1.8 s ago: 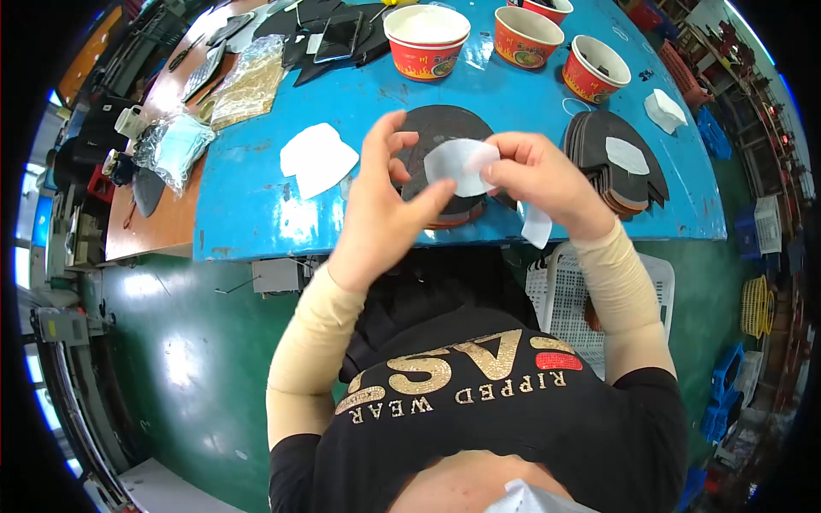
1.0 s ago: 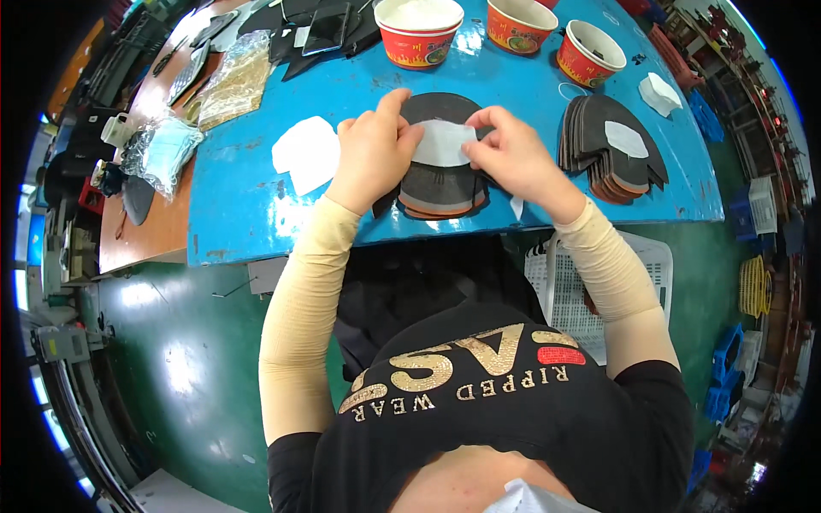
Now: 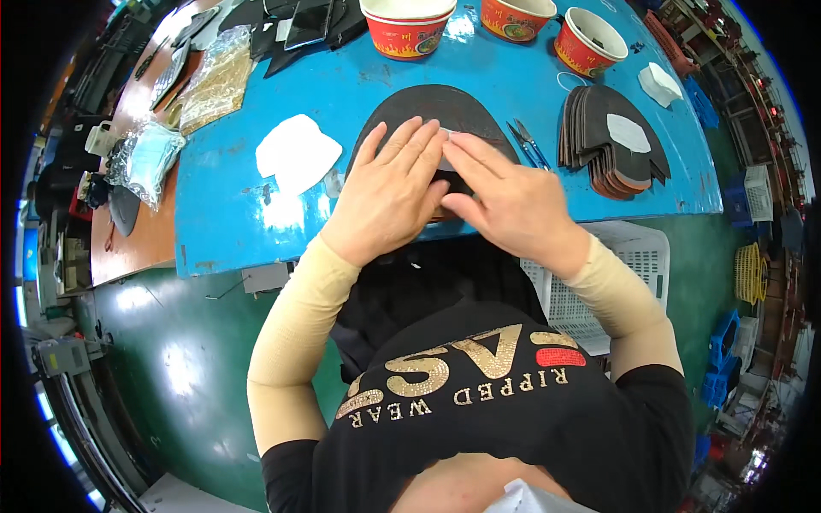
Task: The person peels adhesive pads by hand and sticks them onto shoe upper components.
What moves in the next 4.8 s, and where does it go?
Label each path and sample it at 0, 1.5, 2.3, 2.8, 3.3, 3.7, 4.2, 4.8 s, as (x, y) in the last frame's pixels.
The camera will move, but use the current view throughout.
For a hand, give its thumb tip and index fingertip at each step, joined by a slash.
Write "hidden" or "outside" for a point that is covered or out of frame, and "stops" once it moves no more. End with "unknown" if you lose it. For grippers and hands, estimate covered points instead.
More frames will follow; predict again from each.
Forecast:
white adhesive pad: (445, 149) (435, 150) (442, 144) (444, 144) (437, 133) (375, 118) (425, 137) (432, 142)
left hand: (430, 180)/(441, 132) (397, 211)/(362, 173) (450, 167)/(449, 158) (451, 166)/(450, 156) (450, 148)/(437, 142) (352, 105)/(375, 115) (441, 164)/(435, 146) (428, 183)/(420, 155)
right hand: (458, 198)/(458, 145) (496, 162)/(509, 136) (489, 159)/(491, 158) (486, 160)/(486, 154) (463, 141)/(467, 128) (465, 174)/(467, 147) (448, 137)/(448, 149) (465, 140)/(465, 134)

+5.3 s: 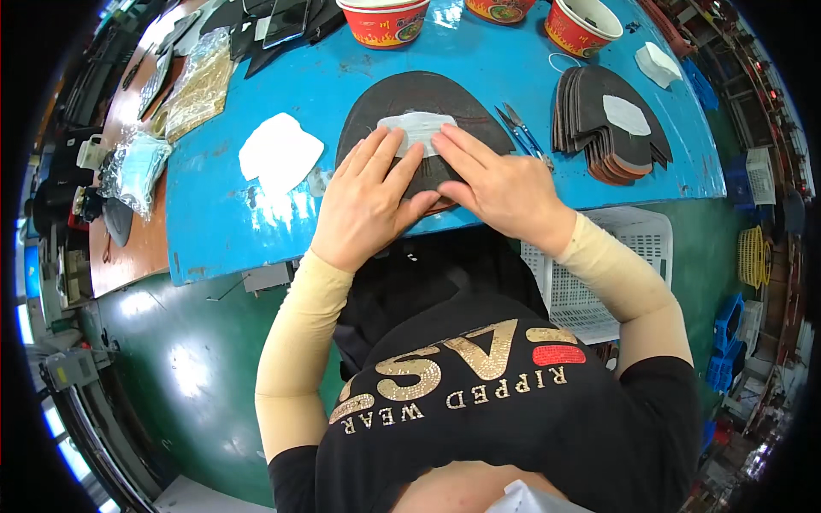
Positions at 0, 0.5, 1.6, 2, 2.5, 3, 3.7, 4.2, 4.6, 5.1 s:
white adhesive pad: (417, 132) (422, 128) (419, 136) (416, 137) (631, 90) (631, 116) stops
black shoe upper: (417, 110) (417, 110) (417, 110) (417, 113) (641, 74) (624, 105) stops
white adhesive pad: hidden hidden hidden hidden (663, 183) (630, 172) (406, 191) (425, 208) (430, 189) (430, 186)
left hand: (422, 191)/(418, 144) (436, 199)/(412, 117) (368, 197)/(342, 166) (368, 198)/(339, 167) (360, 203)/(335, 167) (462, 236)/(456, 179) (376, 200)/(377, 189) (438, 219)/(422, 181) (428, 205)/(425, 186) (425, 200)/(430, 186)
right hand: (446, 189)/(447, 143) (439, 190)/(452, 137) (473, 141)/(500, 120) (479, 133)/(489, 114) (668, 112)/(661, 101) (645, 90)/(633, 82) (447, 163)/(435, 148) (431, 186)/(428, 181) (443, 176)/(430, 185) (440, 185)/(431, 187)

